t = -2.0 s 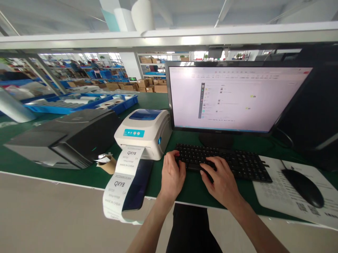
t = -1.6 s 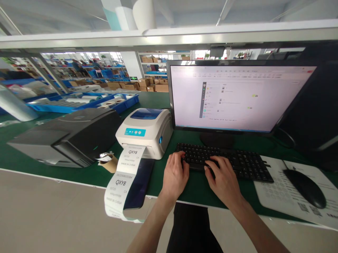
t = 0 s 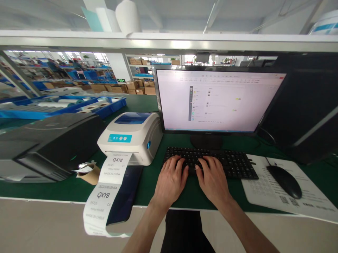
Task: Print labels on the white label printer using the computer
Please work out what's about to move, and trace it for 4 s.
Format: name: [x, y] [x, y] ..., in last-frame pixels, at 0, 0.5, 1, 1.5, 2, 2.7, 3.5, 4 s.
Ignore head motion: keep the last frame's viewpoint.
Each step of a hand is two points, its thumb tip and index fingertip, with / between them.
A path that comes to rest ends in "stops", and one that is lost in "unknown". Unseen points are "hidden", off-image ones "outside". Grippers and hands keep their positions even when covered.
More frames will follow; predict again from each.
left hand: [186, 168]/[186, 161] [184, 168]/[186, 164] [170, 167]/[174, 160] [183, 168]/[186, 158] [182, 167]/[184, 158] [181, 167]/[184, 157] [189, 170]/[191, 160] [187, 169]/[188, 160]

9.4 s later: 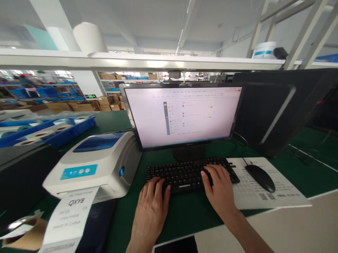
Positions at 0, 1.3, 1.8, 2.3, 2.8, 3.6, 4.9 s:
right hand: [206, 173]/[206, 168] [234, 173]/[228, 174] [232, 174]/[227, 172] [241, 172]/[235, 176] [238, 173]/[234, 178] [239, 173]/[234, 178] [227, 164]/[222, 161]

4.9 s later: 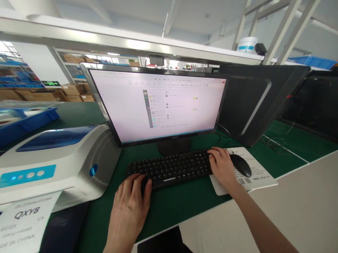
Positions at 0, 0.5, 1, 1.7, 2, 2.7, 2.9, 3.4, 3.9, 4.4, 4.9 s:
right hand: [211, 156]/[206, 153] [215, 158]/[210, 154] [215, 165]/[209, 167] [221, 160]/[216, 162] [220, 160]/[216, 161] [220, 160]/[216, 160] [220, 160]/[216, 159] [220, 160]/[216, 159] [215, 165]/[209, 165] [212, 167]/[207, 167] [212, 167]/[207, 167]

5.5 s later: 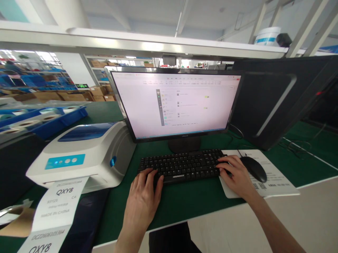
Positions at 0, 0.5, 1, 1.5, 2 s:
right hand: [222, 168]/[217, 167] [229, 164]/[223, 165] [232, 162]/[227, 167] [230, 164]/[227, 169] [230, 164]/[227, 170]

